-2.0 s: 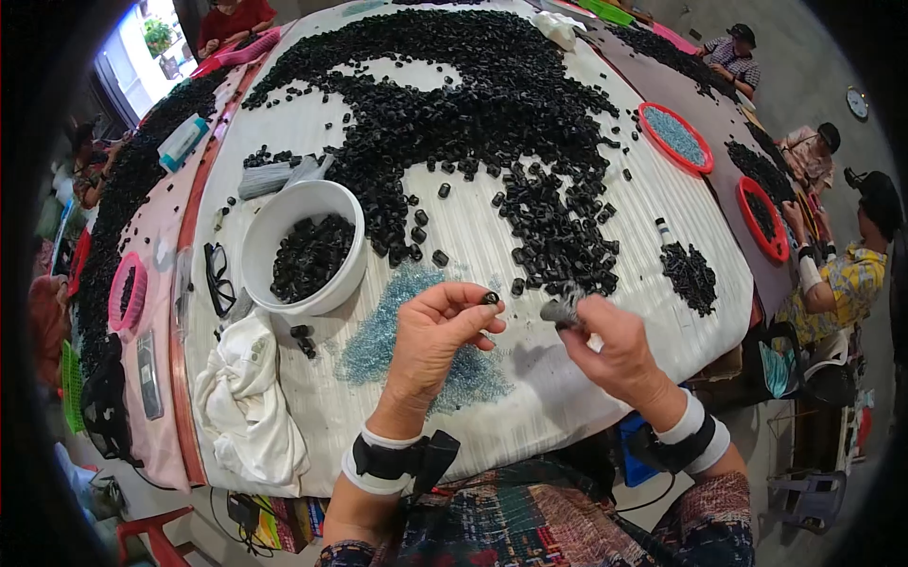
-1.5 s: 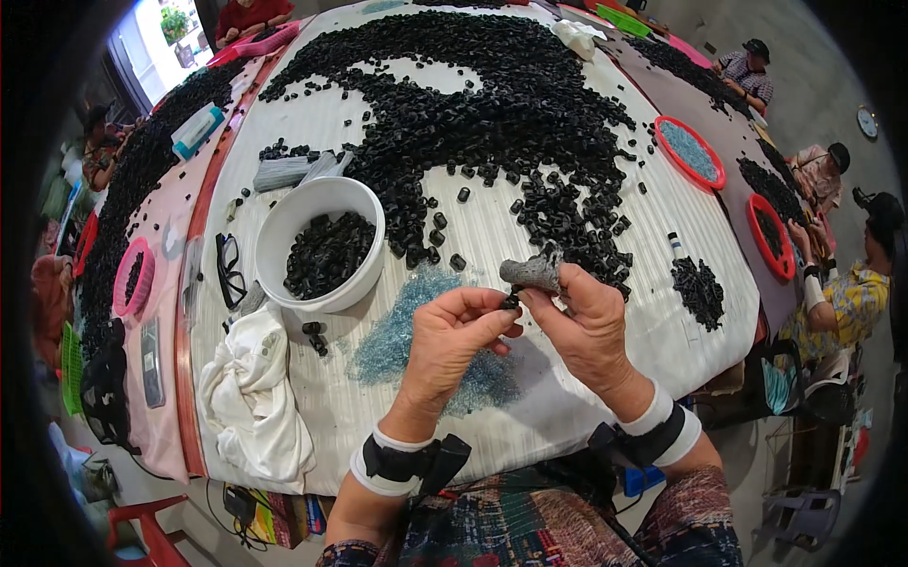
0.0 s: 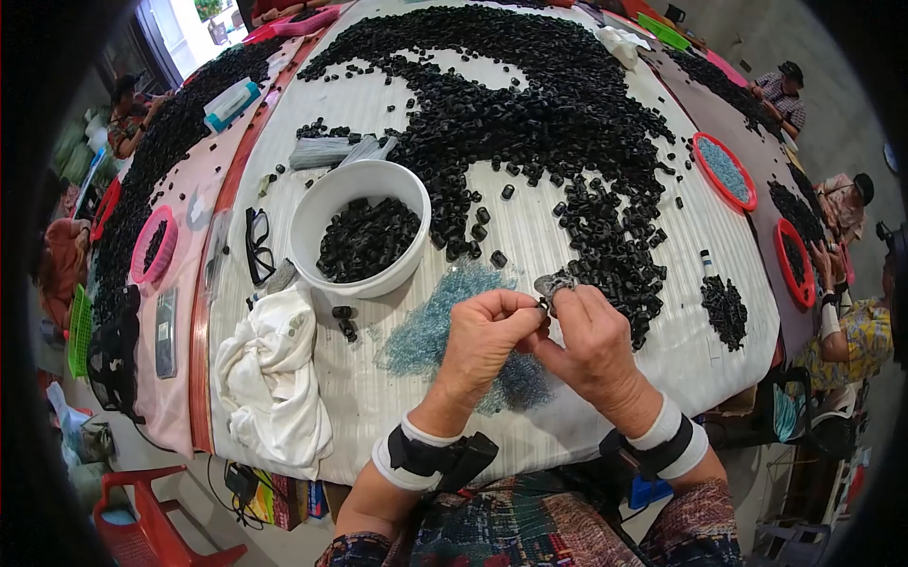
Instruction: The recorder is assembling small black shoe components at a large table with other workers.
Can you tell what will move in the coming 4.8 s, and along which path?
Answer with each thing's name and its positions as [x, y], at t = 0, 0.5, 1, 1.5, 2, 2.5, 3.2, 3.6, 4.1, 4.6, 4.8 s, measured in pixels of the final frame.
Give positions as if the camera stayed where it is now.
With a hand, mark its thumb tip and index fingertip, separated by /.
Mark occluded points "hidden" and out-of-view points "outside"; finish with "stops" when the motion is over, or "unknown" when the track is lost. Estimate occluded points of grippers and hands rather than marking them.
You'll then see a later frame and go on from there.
small black plastic cap: [542, 305] [544, 315] [516, 275] hidden hidden hidden hidden hidden hidden hidden hidden
small black plastic cap: hidden hidden hidden [582, 314] [561, 290] [553, 316] [506, 279] hidden hidden hidden hidden
left hand: [536, 312]/[538, 309] [536, 314]/[539, 314] [509, 283]/[519, 286] [341, 233]/[384, 231] [459, 255]/[478, 253] [537, 310]/[550, 303] [503, 282]/[504, 268] [520, 292]/[524, 291] [529, 294]/[532, 298] [529, 298]/[534, 320] [532, 300]/[535, 333]
right hand: [539, 326]/[559, 317] [541, 328]/[560, 324] [593, 290]/[605, 275] [591, 317]/[589, 303] [561, 305]/[563, 281] [560, 325]/[569, 307] [555, 296]/[550, 276] [566, 300]/[559, 275] [548, 309]/[555, 287] [557, 315]/[561, 306] [554, 314]/[561, 304]

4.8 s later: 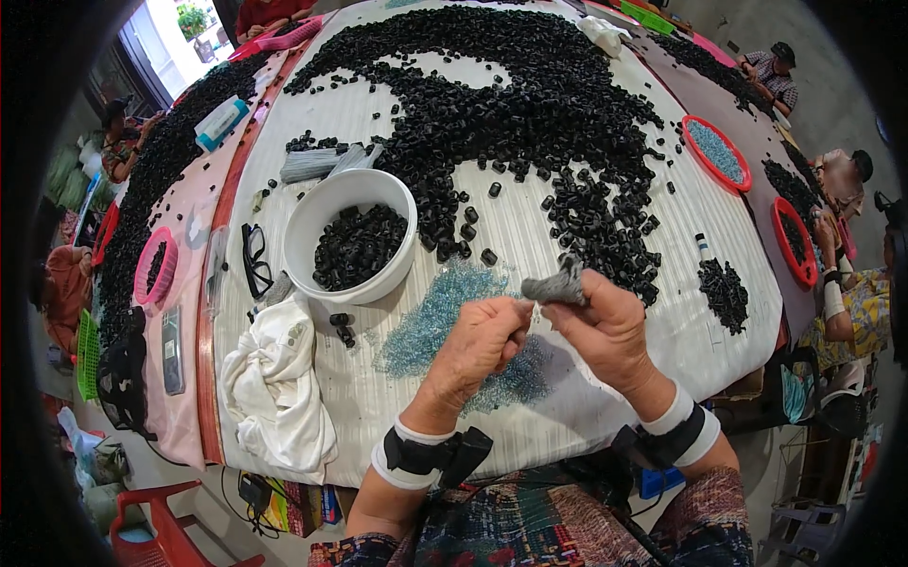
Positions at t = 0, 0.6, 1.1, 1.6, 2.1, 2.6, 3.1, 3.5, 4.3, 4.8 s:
small black plastic cap: hidden hidden [533, 301] [534, 297] [540, 295] [536, 304] [525, 293] [490, 266] [507, 277] [507, 279]
left hand: [522, 296]/[528, 328] [521, 292]/[529, 296] [519, 291]/[538, 281] [524, 291]/[536, 271] [537, 305]/[536, 290] [535, 310]/[533, 298] [525, 300]/[527, 287] [490, 276]/[489, 263] [508, 287]/[503, 274] [506, 288]/[502, 277]
right hand: [545, 308]/[552, 298] [563, 304]/[570, 293] [564, 301]/[570, 292] [548, 293]/[545, 278] [564, 284]/[563, 268] [562, 314]/[558, 300] [563, 307]/[558, 292] [587, 280]/[583, 267] [595, 275]/[588, 269] [593, 297]/[583, 285]

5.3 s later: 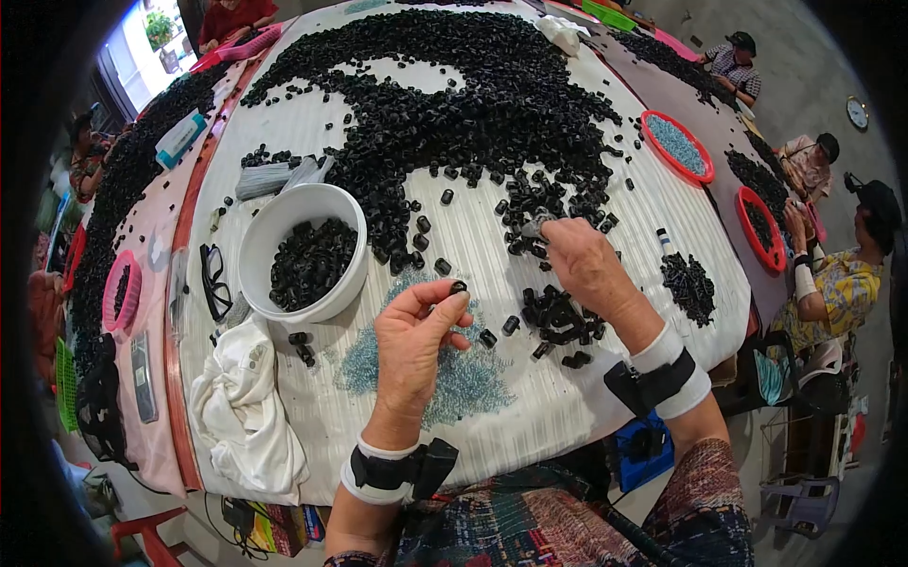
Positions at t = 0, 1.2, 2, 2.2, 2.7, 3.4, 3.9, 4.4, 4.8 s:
right hand: [557, 245]/[554, 242] [538, 273]/[533, 262] [569, 273]/[570, 267] [549, 271]/[548, 258] [611, 258]/[616, 242] [564, 317]/[551, 301] [549, 290]/[539, 277] [581, 295]/[581, 288] [561, 309]/[563, 301]

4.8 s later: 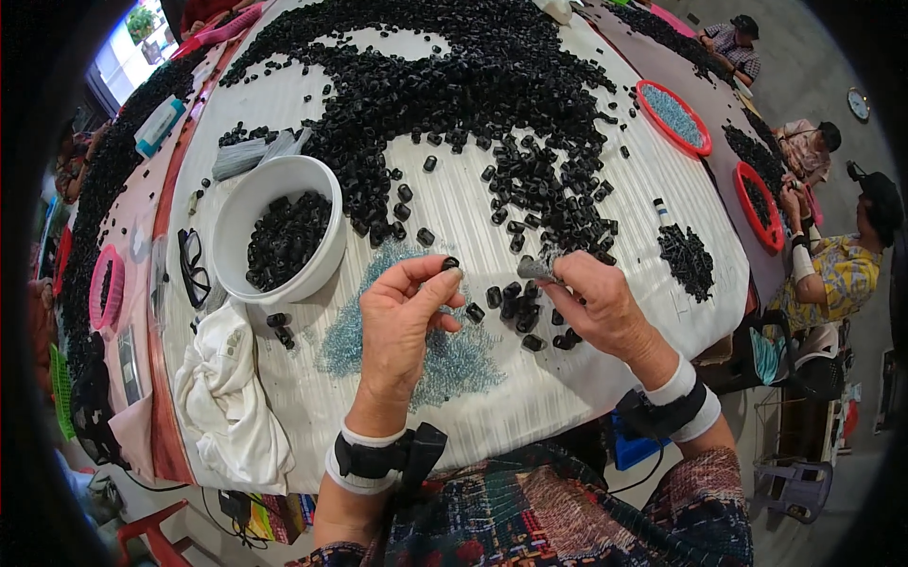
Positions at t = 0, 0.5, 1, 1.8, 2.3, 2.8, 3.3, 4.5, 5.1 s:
left hand: [449, 274]/[445, 262] [447, 272]/[445, 262] [445, 273]/[443, 262] [438, 268]/[435, 256] [441, 273]/[436, 262] [443, 273]/[438, 262] [445, 274]/[442, 260] [470, 282]/[465, 268] [466, 277]/[466, 271]
right hand: [553, 282]/[554, 273] [582, 272]/[590, 271] [580, 343]/[586, 334] [520, 305]/[505, 283] [494, 234]/[489, 202] [537, 331]/[532, 316] [498, 229]/[499, 229] [485, 256]/[495, 233] [483, 268]/[489, 254]

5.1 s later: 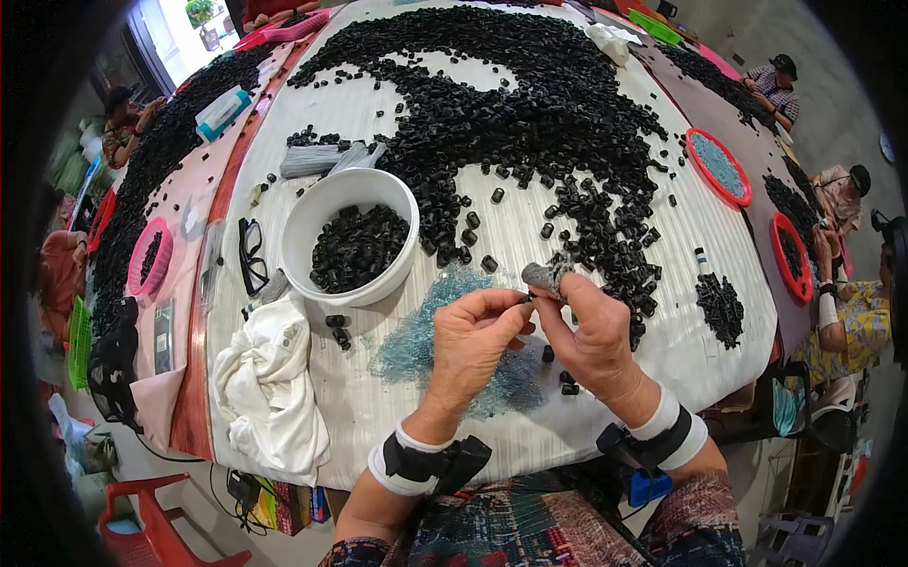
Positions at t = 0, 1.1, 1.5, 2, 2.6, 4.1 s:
small black plastic cap: [526, 299] [534, 309] [552, 310] [368, 235] hidden hidden
left hand: [526, 305]/[526, 300] [523, 308]/[530, 308] [544, 312]/[551, 314] [360, 240]/[365, 240] [459, 269]/[466, 262] [503, 298]/[503, 286]
right hand: [543, 299]/[551, 287] [537, 321]/[554, 311] [553, 323]/[565, 308] [598, 297]/[602, 279] [582, 301]/[580, 283] [547, 346]/[540, 327]

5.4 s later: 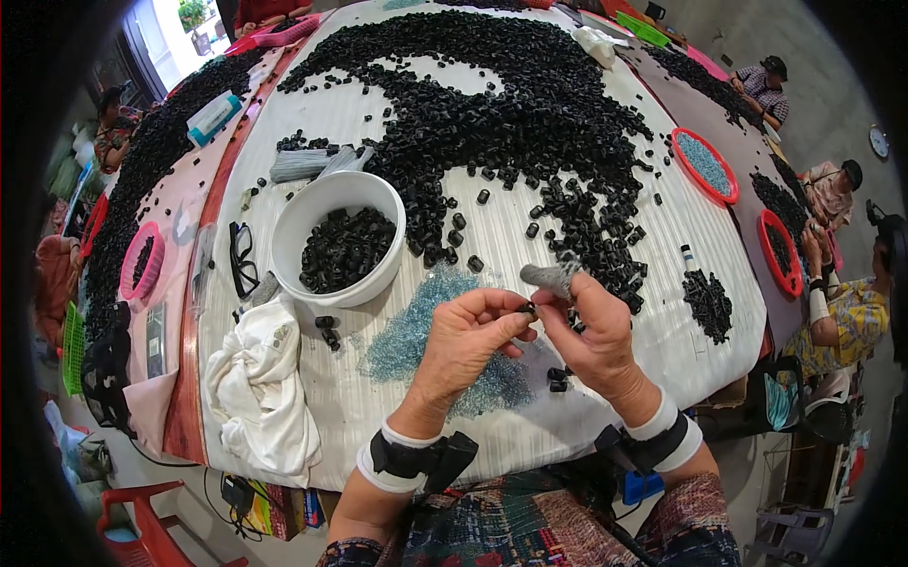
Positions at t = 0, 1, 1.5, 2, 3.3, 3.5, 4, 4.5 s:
small black plastic cap: [528, 308] [504, 286] [506, 291] [524, 307] [527, 312] [523, 306] [527, 315] [532, 323]
left hand: [522, 316]/[525, 302] [500, 296]/[502, 284] [501, 301]/[501, 288] [518, 314]/[518, 302] [523, 319]/[525, 313] [516, 315]/[520, 311] [519, 319]/[523, 316] [520, 319]/[525, 317]
right hand: [545, 307]/[549, 293] [584, 275]/[589, 268] [565, 301]/[558, 287] [558, 309]/[552, 293] [545, 316]/[544, 308] [531, 328]/[539, 301] [523, 334]/[537, 317] [530, 335]/[542, 327]

